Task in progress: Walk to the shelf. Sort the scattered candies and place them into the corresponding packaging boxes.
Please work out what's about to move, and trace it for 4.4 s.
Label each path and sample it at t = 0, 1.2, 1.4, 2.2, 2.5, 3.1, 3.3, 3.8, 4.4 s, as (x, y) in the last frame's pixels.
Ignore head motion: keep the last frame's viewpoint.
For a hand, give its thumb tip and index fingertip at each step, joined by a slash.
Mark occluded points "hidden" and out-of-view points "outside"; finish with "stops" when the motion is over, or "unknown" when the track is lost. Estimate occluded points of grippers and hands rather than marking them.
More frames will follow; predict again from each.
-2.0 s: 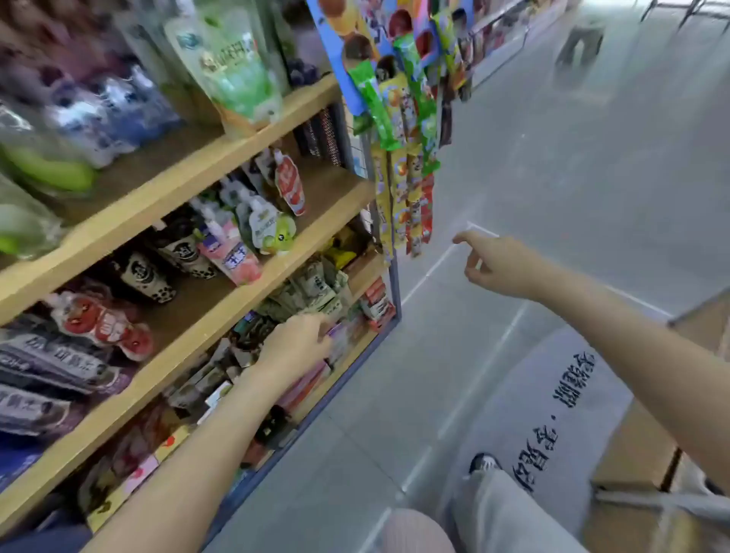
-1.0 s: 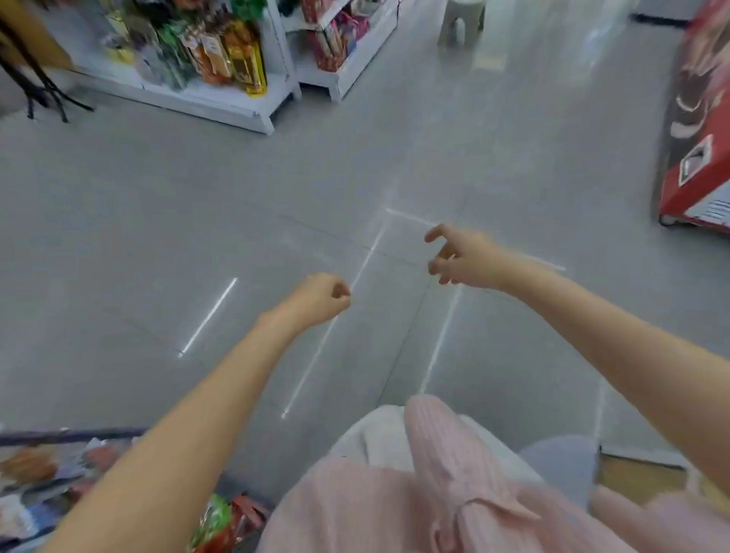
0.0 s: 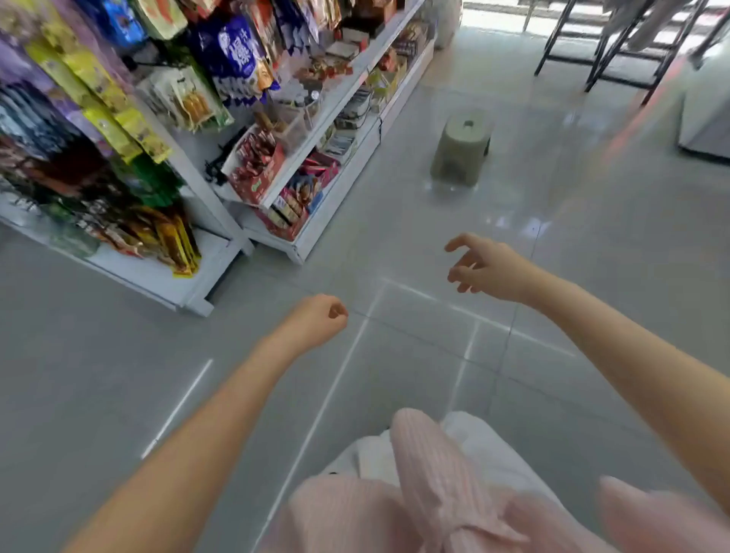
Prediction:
white cardboard candy box with dark front: hidden (340, 55) (340, 55) (340, 55) (340, 55) (340, 55) (340, 55) (342, 52) (352, 42)
red and gold square candy: hidden hidden hidden hidden hidden (352, 57) (352, 57) (346, 63) (353, 34)
left hand: (343, 316)/(347, 315) outside outside outside/(371, 1) (359, 36)/(356, 38) (354, 65)/(350, 64) (353, 73)/(346, 73) (352, 78)/(345, 74) (348, 63)/(339, 60)
right hand: (450, 270)/(443, 252) outside outside outside (377, 13)/(369, 12) (373, 34)/(365, 29) (371, 38)/(363, 33) (349, 66)/(337, 62) (350, 38)/(347, 32)

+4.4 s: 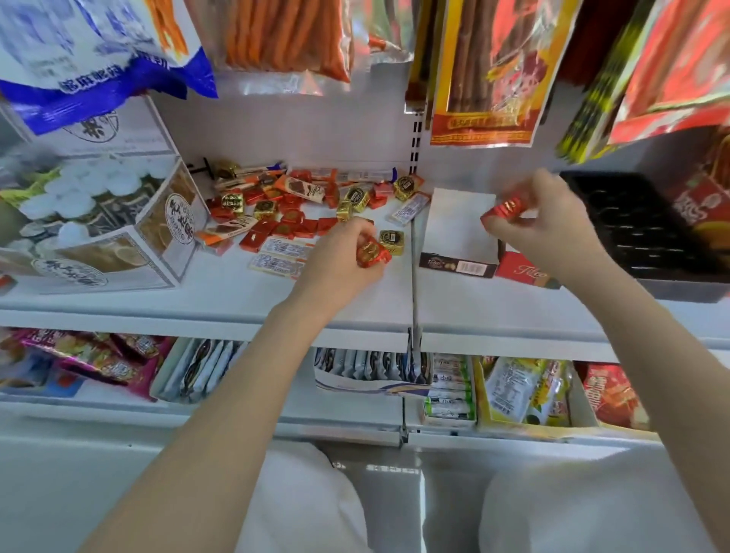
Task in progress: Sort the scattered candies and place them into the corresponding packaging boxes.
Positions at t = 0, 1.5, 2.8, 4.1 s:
white cardboard candy box with dark front: (461, 234) (461, 234) (461, 234) (429, 233)
red cardboard candy box: (525, 260) (525, 260) (525, 260) (507, 247)
red and gold square candy: (505, 211) (543, 246) hidden hidden
gold square candy: (391, 241) (391, 241) (538, 234) (538, 270)
red and gold square candy: (361, 229) (361, 229) (442, 242) (516, 252)
left hand: (386, 262)/(379, 231) (375, 271)/(378, 238) (455, 253)/(451, 219) (478, 254)/(455, 275)
right hand: (488, 212)/(505, 188) (434, 256)/(416, 226) (539, 242)/(535, 204) (554, 248)/(553, 233)

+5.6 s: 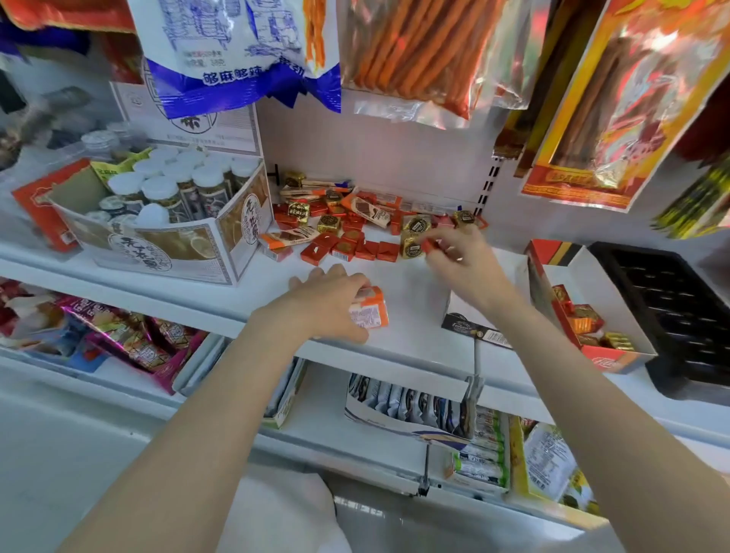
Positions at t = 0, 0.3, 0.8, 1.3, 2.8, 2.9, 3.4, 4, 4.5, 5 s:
pair of orange and white candy bars: (367, 309) (362, 281) (346, 273) (362, 264) (699, 313) stops
red square candy: (429, 245) (481, 265) (476, 297) stops
bunch of gold square candies: (414, 235) (414, 235) (414, 243) (416, 245) (589, 287) (586, 285) (580, 282) stops
bunch of red square candies: hidden hidden hidden hidden (362, 248) (362, 248) (362, 248) (362, 248) (370, 267) (381, 276)
bunch of red square candies: hidden hidden hidden hidden (451, 228) (451, 228) (451, 228) (437, 229) (404, 260) (501, 278)
left hand: (360, 326)/(367, 284) (366, 301)/(355, 292) (367, 277)/(344, 262) (382, 268)/(358, 250) (621, 309)/(619, 287) (614, 318)/(612, 294) (544, 290)/(546, 268) (392, 280)/(387, 244) (364, 274)/(361, 272) (380, 282)/(383, 258)
right hand: (423, 251)/(414, 238) (463, 276)/(467, 265) (413, 253)/(410, 228) (410, 256)/(406, 237) (729, 335)/outside outside (689, 304)/(676, 285) (435, 238)/(428, 207) (395, 276)/(384, 254) (491, 284)/(472, 265)

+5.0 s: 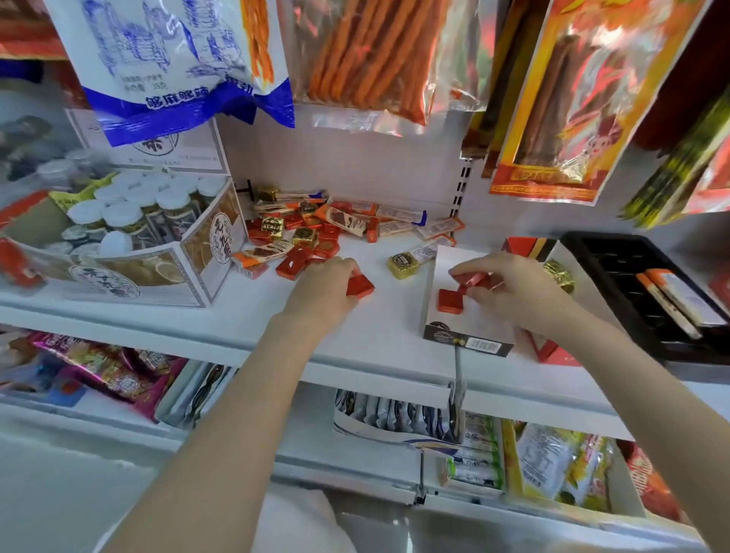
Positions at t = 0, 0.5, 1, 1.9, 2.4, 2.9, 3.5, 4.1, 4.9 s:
bunch of red square candies: (358, 286) (452, 297) (448, 310) (448, 310) (448, 310) (448, 310) hidden hidden hidden
bunch of red square candies: (476, 279) (496, 283) (488, 306) hidden hidden hidden hidden hidden hidden
gold square candy: (403, 265) (403, 265) (409, 269) hidden hidden (488, 281) (565, 289) stops
bunch of red square candies: (293, 265) (293, 265) (293, 265) (314, 277) (324, 296) (374, 273) (474, 301) (471, 302) hidden
bunch of red square candies: hidden (330, 249) (330, 249) (328, 254) (349, 269) (472, 275) (489, 281) hidden hidden
red square candy: hidden hidden hidden hidden hidden hidden (337, 261) (357, 271) hidden
left hand: (357, 292)/(359, 267) (455, 308)/(466, 278) (410, 283)/(419, 252) (333, 294)/(320, 255) (335, 312)/(334, 288) (392, 290)/(385, 265) (468, 293)/(484, 252) (352, 269)/(360, 255) (417, 273)/(425, 249)
right hand: (466, 286)/(447, 268) (506, 286)/(481, 265) (486, 270)/(459, 253) (347, 272)/(317, 252) (356, 281)/(337, 260) (467, 281)/(460, 250) (591, 287)/(568, 265) (491, 283)/(458, 253) (446, 236)/(430, 222)

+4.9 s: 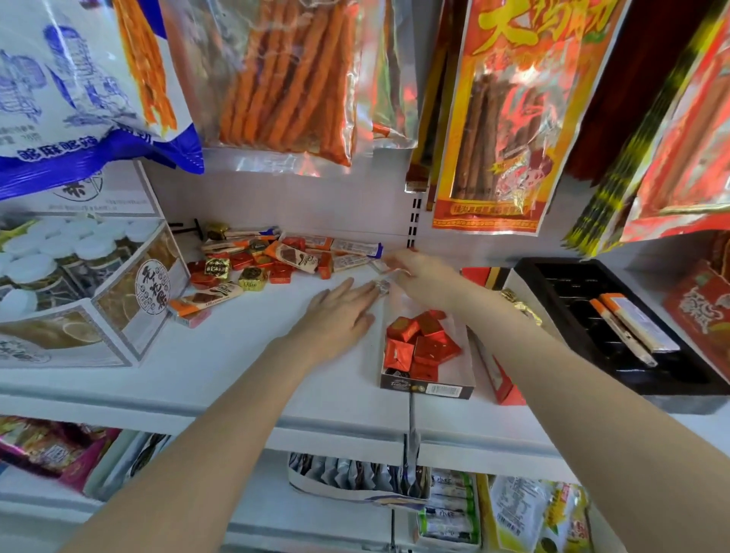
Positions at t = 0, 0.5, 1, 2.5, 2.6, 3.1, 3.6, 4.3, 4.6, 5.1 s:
orange and white candy bar: (382, 284) (280, 322) (271, 315) (573, 299) (595, 309) (608, 349) (608, 341) stops
bunch of orange and white candy bars: (386, 266) (336, 286) (315, 315) (631, 319) (632, 320) (635, 317) (654, 318) hidden hidden hidden
pair of blue and white candy bars: hidden (357, 251) (357, 251) (357, 251) (357, 251) (357, 251) (357, 251) (343, 258) (340, 270) (333, 300)
gold square candy: (252, 278) (252, 278) (252, 278) (252, 278) (252, 278) (252, 278) (252, 278) (265, 304) (271, 317) (282, 341)
orange and white candy bar: (205, 299) (205, 299) (205, 299) (205, 299) (205, 299) (205, 299) (205, 299) (205, 299) (200, 304) (231, 316)
left hand: (371, 311)/(380, 284) (270, 341)/(276, 314) (267, 333)/(267, 295) (580, 317)/(594, 293) (601, 327)/(613, 309) (637, 364)/(625, 327) (591, 320)/(597, 305) (271, 302)/(273, 261) (283, 295)/(286, 267) (292, 353)/(304, 315)
right hand: (398, 271)/(382, 256) (357, 282)/(335, 268) (322, 317)/(318, 307) (660, 338)/(671, 333) (658, 339)/(669, 333) (639, 359)/(647, 316) (655, 336)/(643, 304) (350, 270)/(329, 239) (349, 281)/(315, 261) (340, 312)/(340, 306)

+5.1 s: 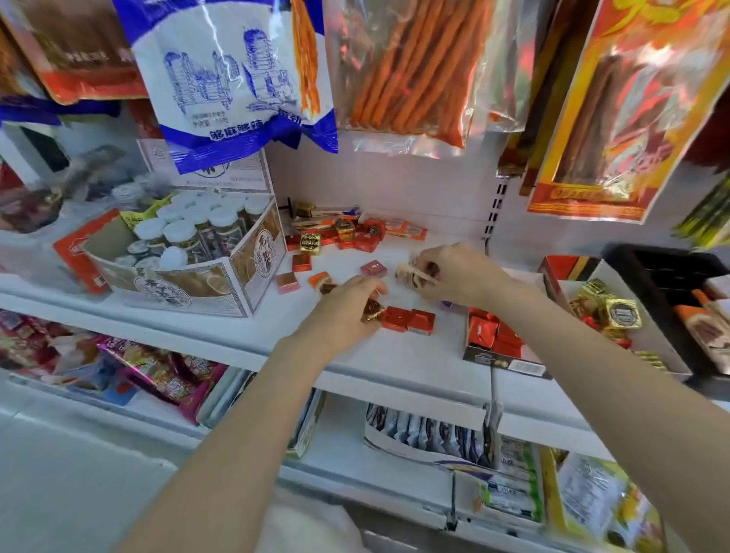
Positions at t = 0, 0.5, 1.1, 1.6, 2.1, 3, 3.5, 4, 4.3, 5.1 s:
pair of blue and white candy bars: (417, 276) (554, 270) (662, 308) outside outside (725, 305) (725, 305) (725, 305) (725, 305) hidden
pair of red square candies: (407, 320) (426, 320) (511, 308) (518, 308) hidden hidden hidden hidden hidden hidden
gold square candy: (371, 309) (374, 314) (378, 320) (378, 320) (378, 320) (377, 314) (368, 302) (363, 289) (441, 283) (626, 320)
pair of orange and white candy bars: (404, 229) (404, 229) (404, 229) (404, 229) (404, 229) (404, 229) (398, 236) (449, 269) (558, 269) (691, 279)
orange and white candy bar: (324, 284) (339, 282) stops
left hand: (380, 321)/(390, 288) (431, 325)/(436, 303) (526, 320)/(523, 270) (690, 343)/(704, 313) (713, 369)/(713, 347) (399, 323)/(387, 285) (385, 315)/(376, 284) (378, 299)/(376, 276) (456, 295)/(451, 268) (616, 319)/(625, 287)
right hand: (425, 287)/(425, 281) (554, 270)/(547, 240) (658, 310)/(649, 280) outside outside (428, 263)/(417, 236) (404, 251)/(402, 229) (456, 253)/(459, 249) (581, 255)/(581, 249) (720, 302)/(713, 275)

